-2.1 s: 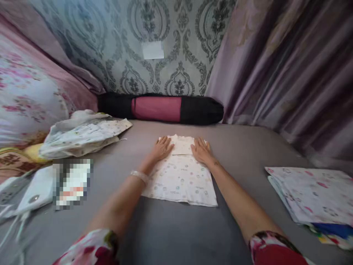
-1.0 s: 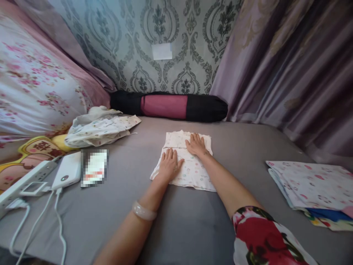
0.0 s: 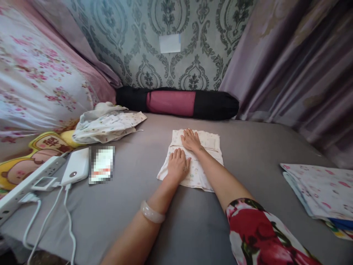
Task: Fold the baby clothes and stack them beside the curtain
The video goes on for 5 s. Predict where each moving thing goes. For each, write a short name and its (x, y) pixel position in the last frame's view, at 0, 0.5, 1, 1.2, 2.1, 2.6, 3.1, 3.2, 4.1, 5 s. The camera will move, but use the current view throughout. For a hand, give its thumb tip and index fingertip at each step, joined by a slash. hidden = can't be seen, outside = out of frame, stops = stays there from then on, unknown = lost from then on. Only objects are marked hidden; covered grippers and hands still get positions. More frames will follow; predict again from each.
white patterned baby shirt: (194, 158) (193, 158) (195, 158) (194, 158) (195, 160) (195, 160) (195, 157) (195, 153) (197, 142) (196, 141)
left hand: (188, 158)/(183, 151) (167, 151)/(165, 152) (168, 153)/(167, 157) (168, 153)/(166, 155) (167, 164)/(161, 162) (164, 167)/(165, 167) (164, 167)/(166, 163) (164, 159)/(167, 158) (174, 133)/(176, 133) (175, 131)/(174, 134)
right hand: (182, 136)/(184, 131) (211, 145)/(209, 145) (219, 162)/(221, 164) (221, 162)/(222, 163) (222, 180)/(224, 169) (225, 189)/(220, 187) (226, 174)/(222, 171) (225, 167)/(223, 166) (221, 139)/(221, 139) (219, 137)/(221, 138)

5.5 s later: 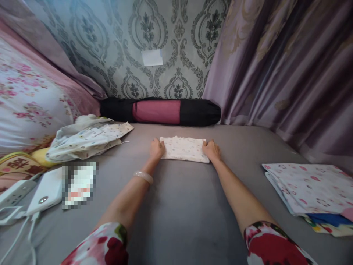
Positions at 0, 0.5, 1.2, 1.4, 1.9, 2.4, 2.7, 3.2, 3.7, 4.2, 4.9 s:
left hand: (162, 141)/(159, 142) (180, 147)/(180, 141) (177, 147)/(174, 141) (174, 146)/(171, 141) (172, 146)/(168, 141) (169, 144)/(166, 140) (169, 144)/(166, 140) (174, 146)/(172, 141) (175, 145)/(172, 141) (181, 148)/(179, 143) (167, 143)/(170, 140)
right hand: (205, 142)/(209, 144) (182, 146)/(180, 139) (183, 147)/(184, 140) (187, 147)/(190, 140) (194, 146)/(200, 141) (194, 145)/(199, 140) (194, 145)/(199, 141) (187, 146)/(190, 140) (187, 145)/(189, 140) (184, 147)/(185, 142) (178, 149)/(178, 142)

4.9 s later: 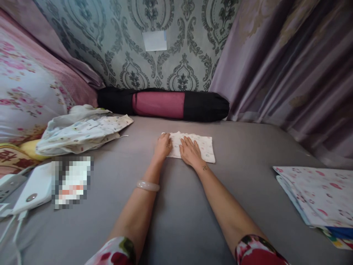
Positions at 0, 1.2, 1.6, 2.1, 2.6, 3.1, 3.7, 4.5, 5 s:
left hand: (170, 140)/(172, 136) (158, 138)/(160, 135) (156, 136)/(158, 135) (155, 135)/(158, 135) (154, 135)/(157, 134) (153, 135)/(156, 133) (153, 134)/(157, 132) (164, 134)/(167, 132) (177, 143)/(178, 139)
right hand: (181, 146)/(181, 139) (175, 142)/(178, 136) (168, 141)/(171, 135) (168, 141)/(171, 136) (160, 140)/(162, 134) (155, 146)/(156, 139) (159, 143)/(160, 136) (167, 141)/(170, 135) (179, 144)/(181, 137)

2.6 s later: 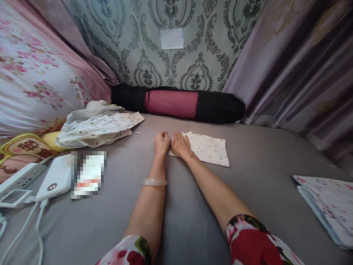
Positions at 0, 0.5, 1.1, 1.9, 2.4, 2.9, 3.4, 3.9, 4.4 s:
left hand: (166, 134)/(168, 133) (165, 134)/(167, 132) (165, 133)/(168, 131) (175, 133)/(178, 132) (188, 143)/(189, 140) (192, 143)/(194, 138) (194, 145)/(194, 140) (192, 142)/(192, 139) (192, 143)/(191, 142)
right hand: (172, 140)/(173, 134) (167, 145)/(167, 138) (171, 143)/(172, 136) (179, 141)/(181, 135) (191, 144)/(192, 137) (196, 143)/(196, 136) (198, 144)/(200, 137) (207, 142)/(210, 137) (207, 143)/(211, 138)

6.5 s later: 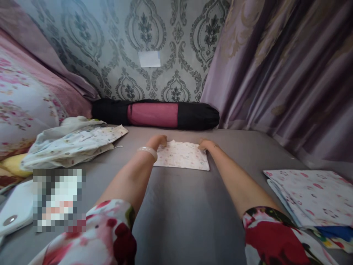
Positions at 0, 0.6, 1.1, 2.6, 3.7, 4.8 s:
white patterned baby shirt: (181, 155) (181, 153) (183, 148) (183, 175) stops
right hand: (200, 150)/(198, 147) (201, 146)/(200, 144) (208, 139)/(207, 137) (195, 173)/(190, 164) (182, 170)/(181, 159) (183, 170)/(184, 160)

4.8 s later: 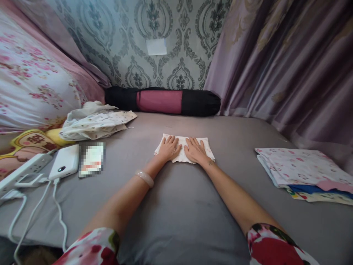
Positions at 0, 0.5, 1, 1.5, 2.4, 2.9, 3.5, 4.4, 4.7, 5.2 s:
left hand: (181, 146)/(178, 139) (177, 143)/(174, 138) (174, 143)/(172, 138) (168, 145)/(167, 139) (169, 147)/(170, 141) (169, 147)/(169, 140) (168, 146)/(168, 140) (159, 142)/(163, 138) stops
right hand: (186, 146)/(187, 139) (191, 145)/(192, 139) (191, 146)/(193, 140) (199, 145)/(202, 140) unknown

